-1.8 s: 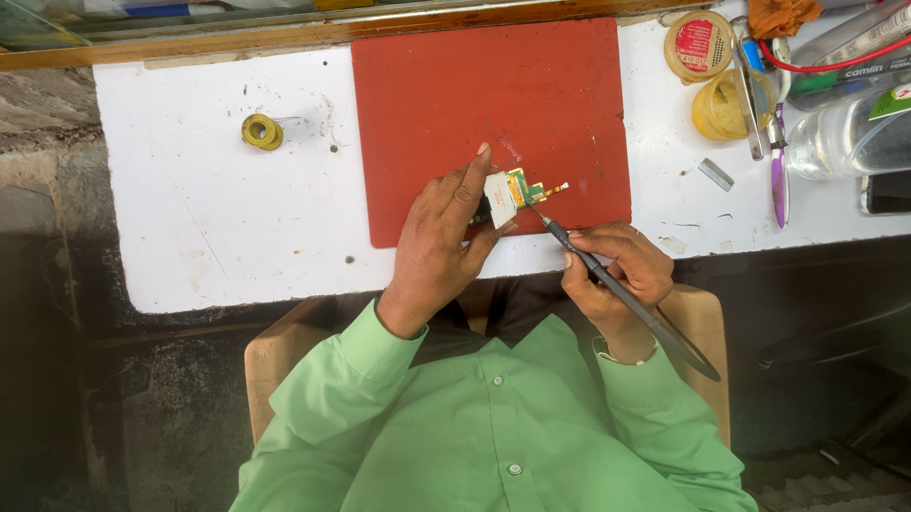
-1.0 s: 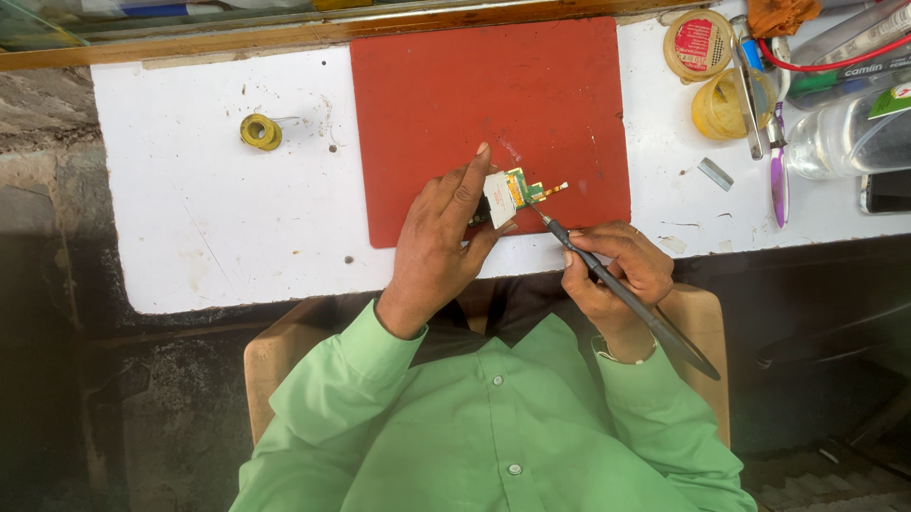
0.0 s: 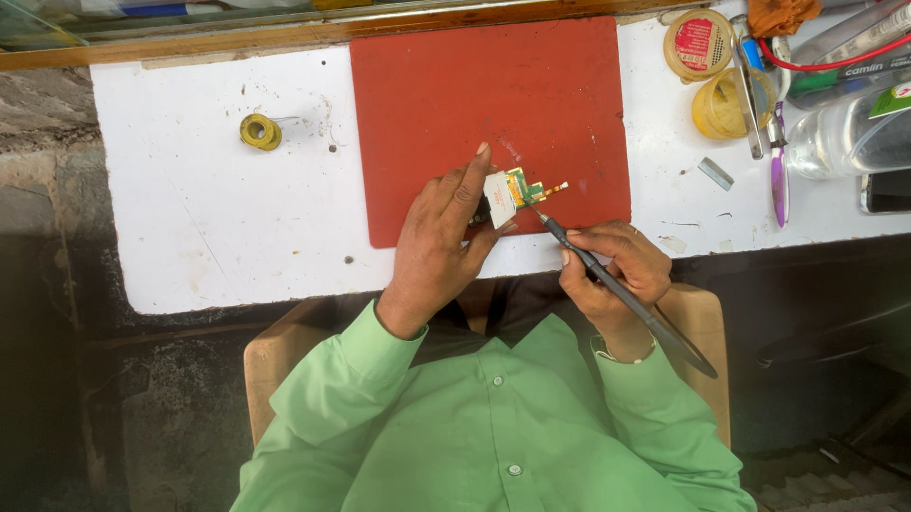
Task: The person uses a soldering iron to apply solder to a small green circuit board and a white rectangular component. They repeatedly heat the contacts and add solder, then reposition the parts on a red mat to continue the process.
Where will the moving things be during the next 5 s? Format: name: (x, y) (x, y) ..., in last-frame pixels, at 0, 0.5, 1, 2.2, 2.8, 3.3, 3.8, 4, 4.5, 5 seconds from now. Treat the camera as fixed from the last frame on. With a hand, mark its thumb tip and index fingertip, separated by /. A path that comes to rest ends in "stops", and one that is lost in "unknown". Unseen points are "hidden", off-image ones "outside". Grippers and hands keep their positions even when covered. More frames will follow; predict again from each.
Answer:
black soldering iron: (613, 284) (613, 283) (613, 283) (611, 280) (615, 279) (609, 260) stops
left hand: (509, 224)/(482, 143) (508, 224)/(483, 143) (508, 224)/(484, 143) (492, 219)/(489, 162) stops
right hand: (567, 247)/(576, 235) (567, 247)/(577, 233) (566, 245)/(577, 232) (563, 243)/(573, 231) (567, 242)/(577, 227) (562, 221)/(572, 209) stops

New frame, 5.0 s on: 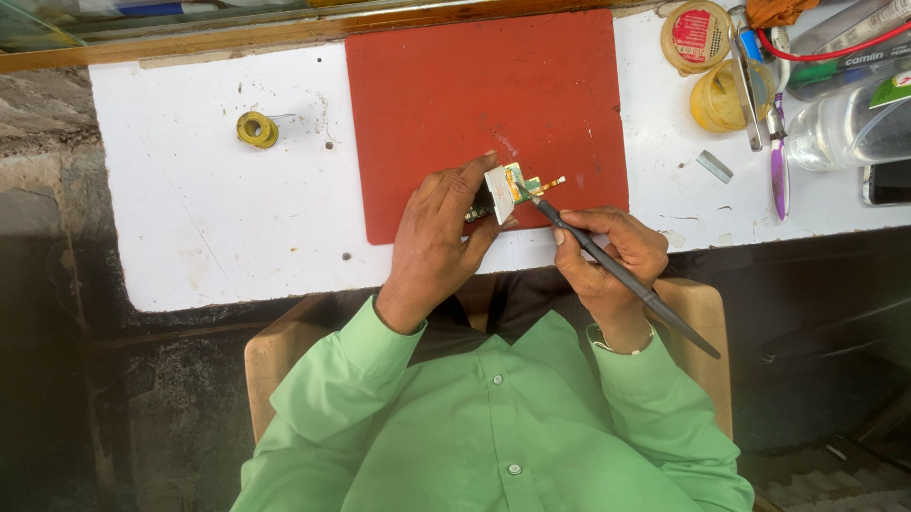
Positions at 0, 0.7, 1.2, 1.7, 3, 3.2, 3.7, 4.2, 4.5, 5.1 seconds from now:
right hand: (561, 224)/(573, 213) (562, 232)/(574, 217) (565, 236)/(575, 221) (569, 244)/(577, 229) (559, 217)/(568, 204) (562, 221)/(571, 208) (565, 229)/(576, 217) (569, 223)/(579, 208) (558, 216)/(568, 203) (555, 216)/(564, 203)

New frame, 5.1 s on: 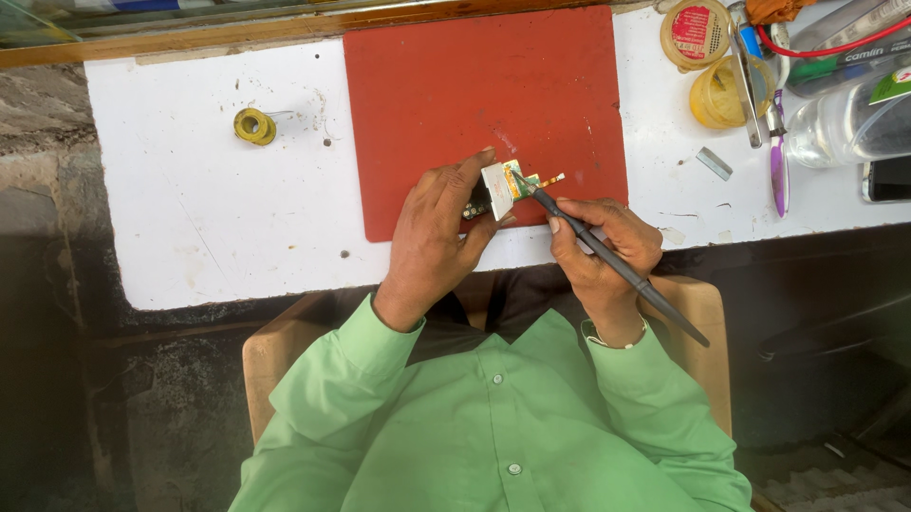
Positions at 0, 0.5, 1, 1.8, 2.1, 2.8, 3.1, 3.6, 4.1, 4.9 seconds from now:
black soldering iron: (604, 252) (603, 251) (607, 246) (640, 243) (638, 239) (500, 224) (469, 220) (464, 221) (466, 222) (478, 214)
left hand: (508, 214)/(488, 150) (508, 215)/(488, 151) (505, 213)/(486, 148) (503, 215)/(482, 153) (501, 208)/(487, 151) (486, 206)/(498, 210) (451, 200)/(461, 199) (451, 208)/(458, 204) (452, 208)/(459, 205) (472, 200)/(480, 190)
right hand: (557, 214)/(566, 201) (557, 214)/(566, 201) (560, 208)/(570, 192) (612, 219)/(623, 203) (621, 228)/(622, 201) (501, 376)/(490, 310) (696, 160)/(730, 127) (668, 130)/(702, 104) (660, 131)/(704, 107) (589, 217)/(564, 163)

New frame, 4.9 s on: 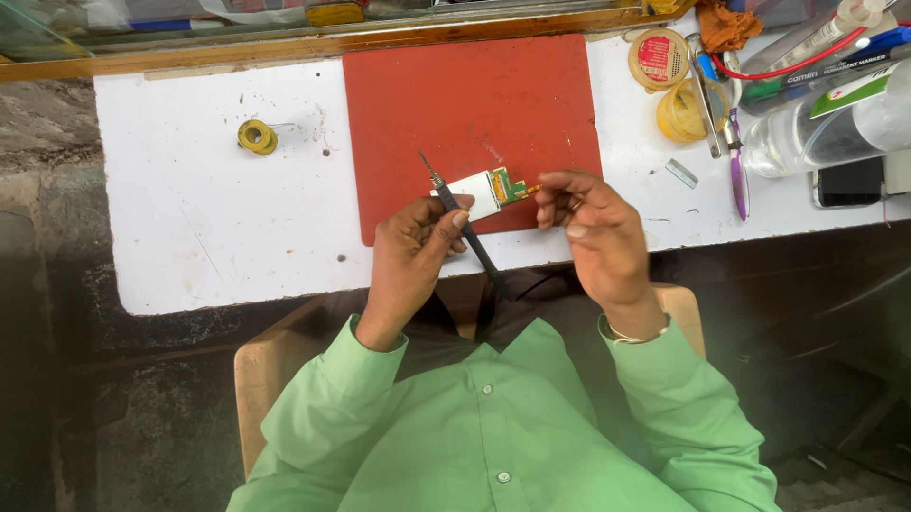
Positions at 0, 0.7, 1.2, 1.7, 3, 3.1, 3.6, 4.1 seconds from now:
right hand: (572, 228)/(547, 179) (680, 145)/(694, 125) (677, 147)/(698, 125) (655, 147)/(682, 126) (627, 214)/(600, 166) (576, 222)/(568, 168) (536, 222)/(511, 179) (541, 234)/(512, 193)

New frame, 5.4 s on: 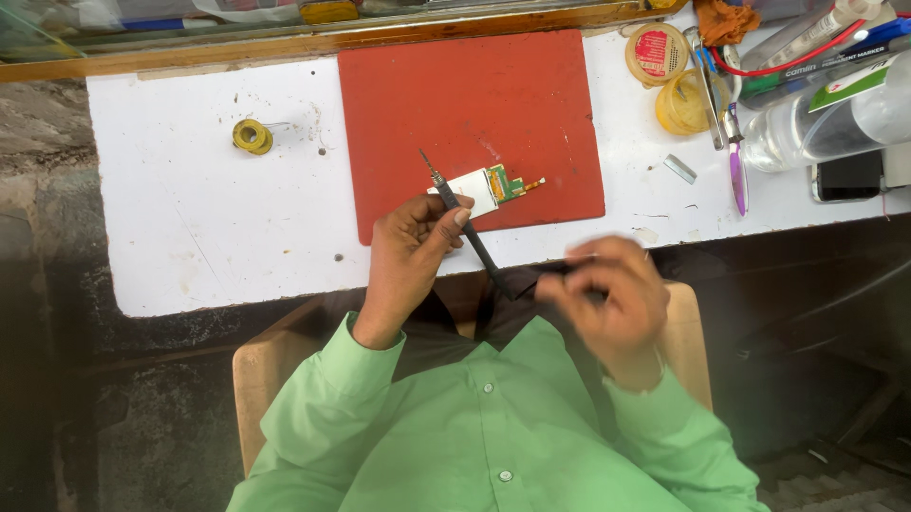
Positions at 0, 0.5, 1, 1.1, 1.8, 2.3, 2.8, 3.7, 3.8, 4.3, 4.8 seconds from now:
black soldering iron: (465, 225) (552, 273) (675, 239) (663, 235) (640, 230) (652, 232) (617, 275) (615, 268) stops
left hand: (465, 213)/(468, 208) (541, 253)/(548, 267) (429, 200)/(390, 152) (408, 197)/(363, 152) (432, 234)/(379, 177) (462, 237)/(449, 179) (458, 227)/(454, 181) (486, 226)/(462, 150) (488, 224)/(460, 144) (498, 223)/(474, 138) (501, 220)/(478, 160)
right hand: (539, 293)/(573, 287) (517, 355)/(559, 285) (671, 270)/(664, 227) (649, 243)/(645, 211) (626, 226)/(622, 198) (640, 231)/(647, 194) (603, 268)/(602, 236) (577, 247)/(583, 232) (572, 249)/(582, 230) (565, 249)/(576, 233) (564, 241)/(572, 229)

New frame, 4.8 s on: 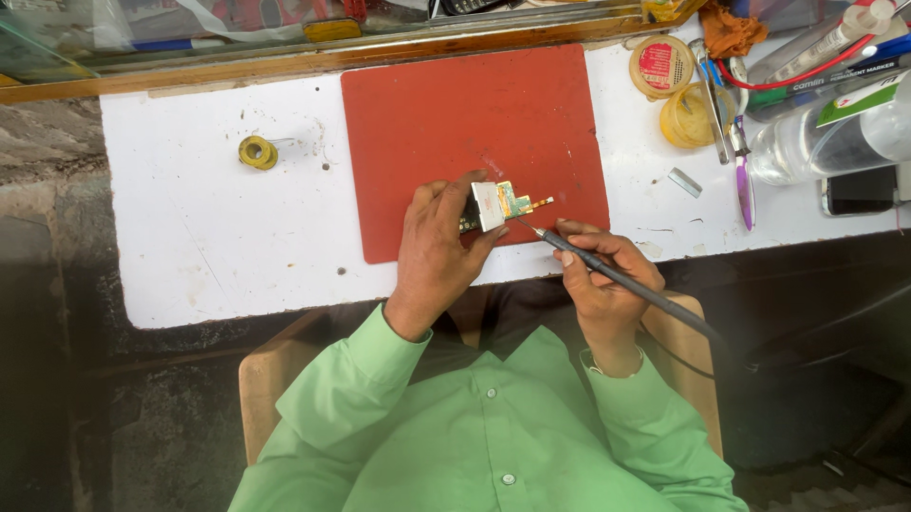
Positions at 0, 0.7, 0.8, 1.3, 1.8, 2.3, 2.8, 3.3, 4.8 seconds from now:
left hand: (503, 230)/(481, 171) (506, 232)/(483, 171) (504, 232)/(485, 176) (505, 233)/(491, 175) (475, 230)/(490, 172) (502, 237)/(495, 174) stops
right hand: (567, 251)/(574, 239) (569, 242)/(577, 233) (567, 242)/(575, 233) (569, 245)/(577, 238) (578, 248)/(587, 241) (573, 247)/(583, 240) (571, 244)/(579, 235) (569, 239)/(576, 230) (592, 244)/(599, 235)

